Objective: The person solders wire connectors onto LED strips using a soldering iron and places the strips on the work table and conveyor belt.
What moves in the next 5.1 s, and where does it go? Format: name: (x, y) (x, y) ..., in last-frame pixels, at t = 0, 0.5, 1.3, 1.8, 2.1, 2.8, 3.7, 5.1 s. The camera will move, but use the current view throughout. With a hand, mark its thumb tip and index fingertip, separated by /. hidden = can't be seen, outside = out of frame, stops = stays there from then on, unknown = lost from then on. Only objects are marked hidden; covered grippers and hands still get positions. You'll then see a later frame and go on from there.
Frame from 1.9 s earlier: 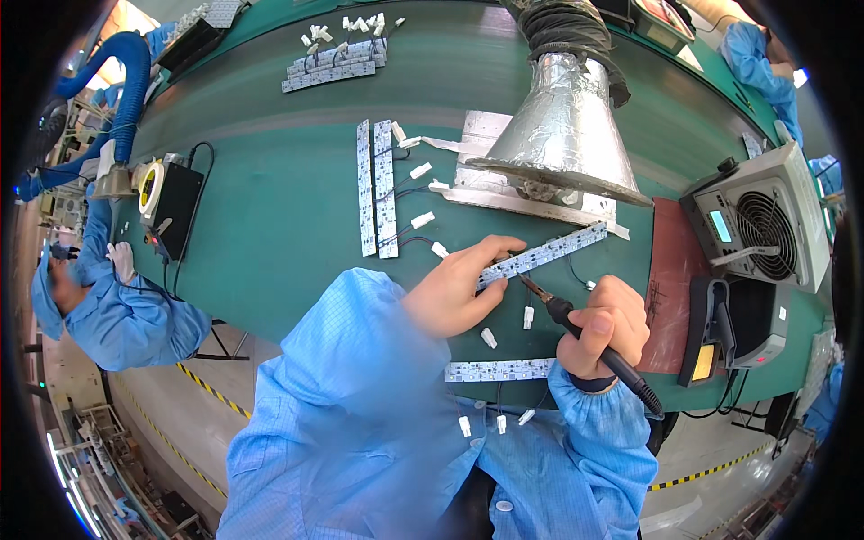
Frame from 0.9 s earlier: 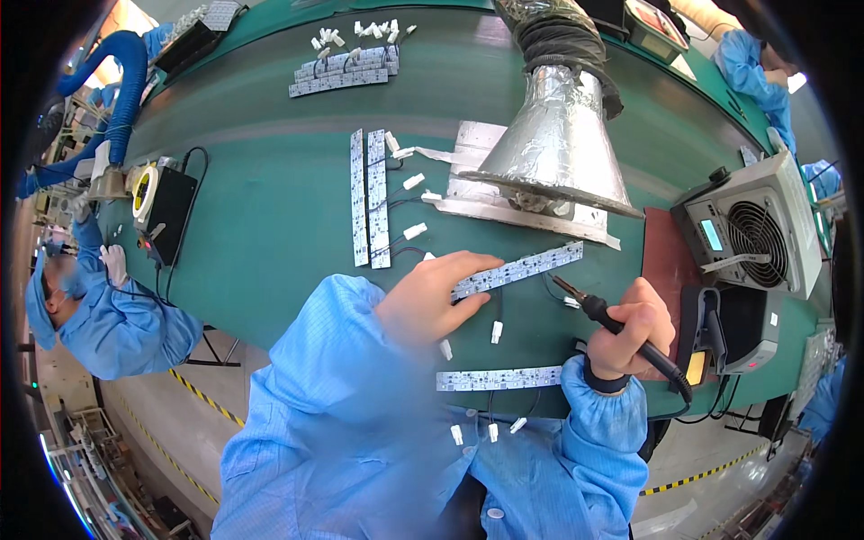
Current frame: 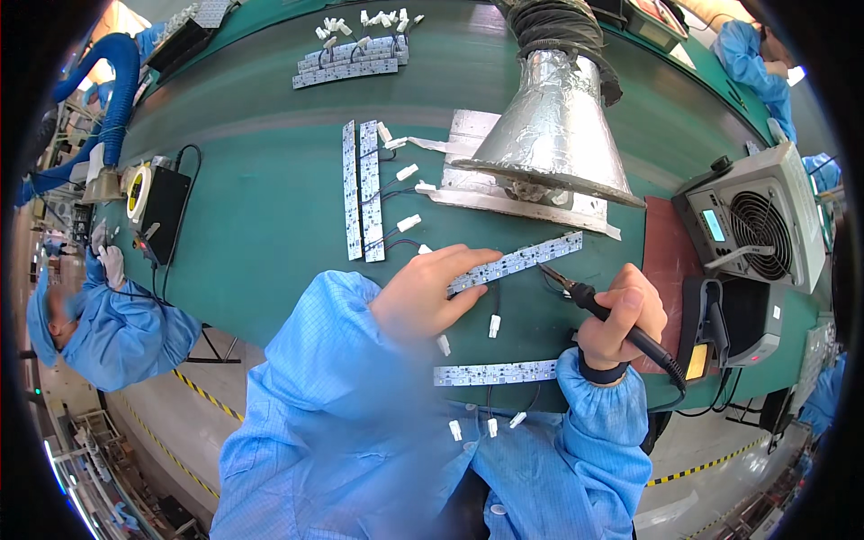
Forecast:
black soldering iron: (603, 312) (619, 313) (642, 294) (642, 293) (645, 292) (669, 287) (671, 287) (568, 337)
white LED strip with connectors: (516, 261) (516, 260) (511, 260) (512, 260) (512, 259) (358, 216) (338, 184) (338, 184)
white LED strip with connectors: (497, 373) (497, 373) (497, 373) (497, 373) (497, 373) (497, 373) (518, 367) (527, 257)
left hand: (480, 291)/(496, 258) (478, 290)/(494, 256) (470, 290)/(486, 256) (469, 290)/(487, 256) (469, 290)/(486, 257) (336, 273)/(326, 237) (473, 385)/(483, 359) (488, 286)/(501, 254)
right hand: (632, 288)/(607, 300) (651, 287)/(621, 301) (665, 262)/(640, 281) (663, 260)/(638, 279) (675, 263)/(646, 283) (701, 264)/(668, 278) (700, 261)/(667, 275) (579, 312)/(569, 328)

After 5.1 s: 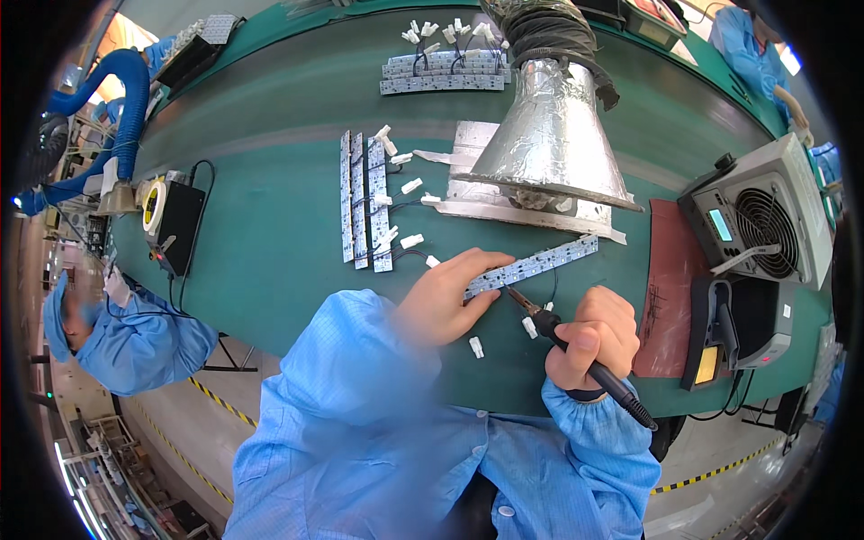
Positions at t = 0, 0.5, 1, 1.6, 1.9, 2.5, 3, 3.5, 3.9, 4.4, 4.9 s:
black soldering iron: (570, 343) (592, 336) (612, 329) (616, 312) (616, 312) (617, 312) (615, 311) (671, 303) (651, 301) stops
left hand: (494, 294)/(507, 262) (493, 294)/(506, 260) (493, 295)/(507, 262) (489, 294)/(508, 260) (490, 295)/(509, 261) (491, 295)/(507, 262) (491, 295)/(508, 262) (484, 301)/(497, 268) stops

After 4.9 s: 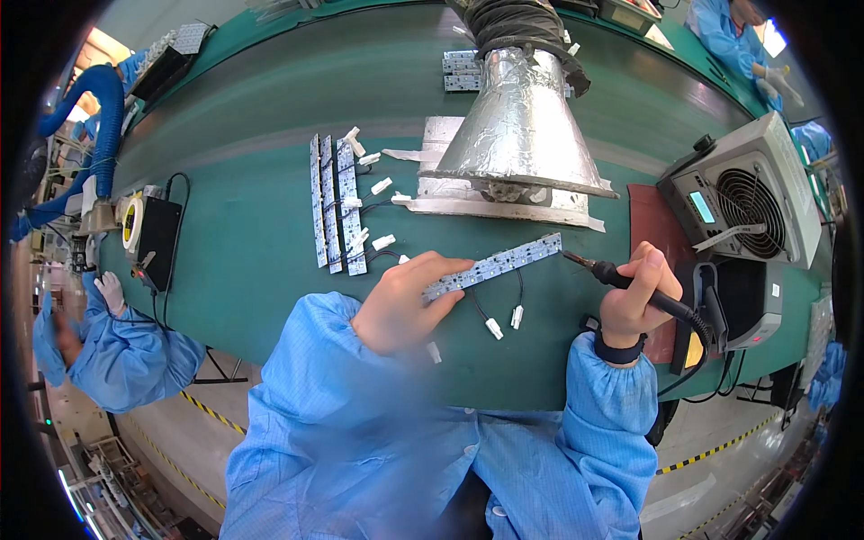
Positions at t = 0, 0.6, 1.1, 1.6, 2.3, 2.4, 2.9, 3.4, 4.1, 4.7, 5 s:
black soldering iron: (632, 285) (665, 273) (652, 272) (644, 280) (643, 286) (641, 288) (644, 288) (644, 286) (645, 273) (646, 267) (644, 265)
white LED strip with connectors: (493, 265) (470, 296) (299, 200) (307, 195) hidden hidden hidden hidden hidden hidden hidden
small bunch of LED strips: (340, 205) (340, 205) (340, 205) (336, 205) (366, 46) stops
large bunch of LED strips: (464, 72) (464, 72) (464, 72) (464, 72) (464, 72) (464, 72) (614, 74) (593, 71) (312, 190) (309, 261) (306, 259)
left hand: (458, 296)/(467, 264) (423, 332)/(428, 298) (313, 233)/(303, 211) (374, 271)/(359, 206) (389, 72)/(371, 50) (447, 78)/(439, 52) (520, 99)/(505, 49) (516, 92)/(501, 59) (298, 232)/(283, 188) (300, 274)/(277, 229) (293, 236)/(280, 200)
right hand: (653, 250)/(629, 273) (694, 247)/(662, 264) (674, 240)/(643, 262) (670, 246)/(638, 271) (660, 248)/(636, 274) (654, 248)/(634, 276) (660, 252)/(634, 276) (660, 249)/(632, 272) (667, 238)/(636, 262) (668, 234)/(640, 255) (669, 232)/(641, 252)

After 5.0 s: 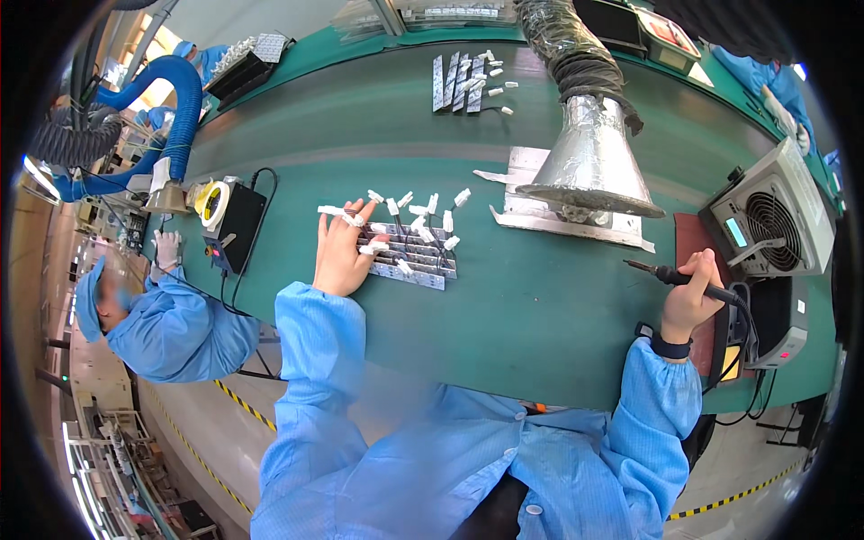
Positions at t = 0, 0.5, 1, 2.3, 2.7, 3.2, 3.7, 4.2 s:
black soldering iron: (686, 281) (689, 282) (689, 281) (698, 282) (697, 284) (696, 310) (618, 318) (670, 306)
large bunch of LED strips: (402, 254) (395, 248) (424, 214) (559, 339) (551, 343) stops
white LED strip with connectors: hidden hidden hidden (557, 304) (550, 305) (556, 250) stops
left hand: (381, 238)/(373, 204) (375, 265)/(351, 241) (442, 219)/(420, 171) (532, 352)/(588, 324) (502, 328)/(508, 296) (526, 277)/(531, 253) unknown
right hand: (706, 251)/(683, 270) (708, 254)/(685, 272) (706, 252)/(683, 271) (719, 253)/(695, 271) (721, 256)/(696, 276) (733, 295)/(702, 313) (645, 309)/(625, 317) (705, 293)/(674, 304)

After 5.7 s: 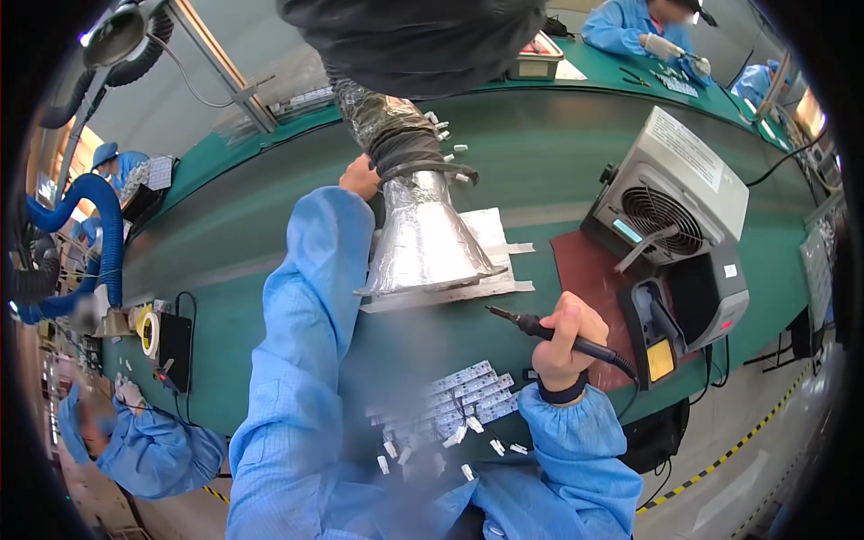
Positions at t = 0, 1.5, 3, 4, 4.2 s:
black soldering iron: (556, 335) (510, 378) (460, 393) (505, 359) (504, 360)
white LED strip with connectors: (440, 386) (433, 338) (435, 337) (427, 339) (427, 339)
left hand: (387, 166)/(380, 154) (411, 367)/(416, 338) stops
right hand: (571, 302)/(555, 326) (534, 361)/(521, 370) (459, 374)/(470, 381) (512, 332)/(509, 348) (509, 332)/(508, 348)

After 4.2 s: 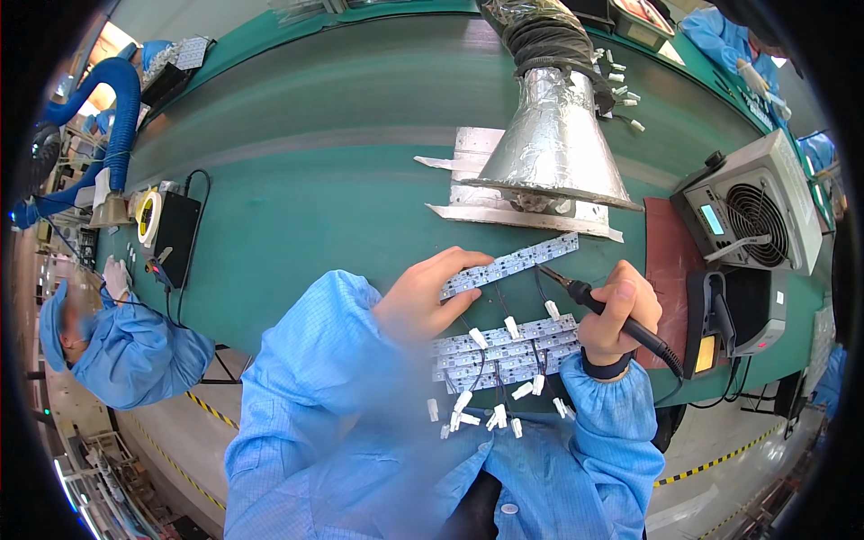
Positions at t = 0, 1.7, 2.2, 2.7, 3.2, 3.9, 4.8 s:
black soldering iron: (602, 309) (630, 287) (636, 289) (667, 281) (668, 284) (681, 285) (579, 335)
white LED strip with connectors: (510, 263) hidden (496, 260) (437, 255) (356, 212) stops
white LED strip with connectors: (504, 333) (504, 333) (504, 333) (504, 333) (504, 333) (513, 263) (529, 255)
right hand: (623, 280)/(602, 297) (649, 253)/(626, 276) (661, 257)/(634, 278) (694, 254)/(662, 269) (695, 254)/(660, 270) (711, 264)/(677, 276) (591, 325)/(577, 329)

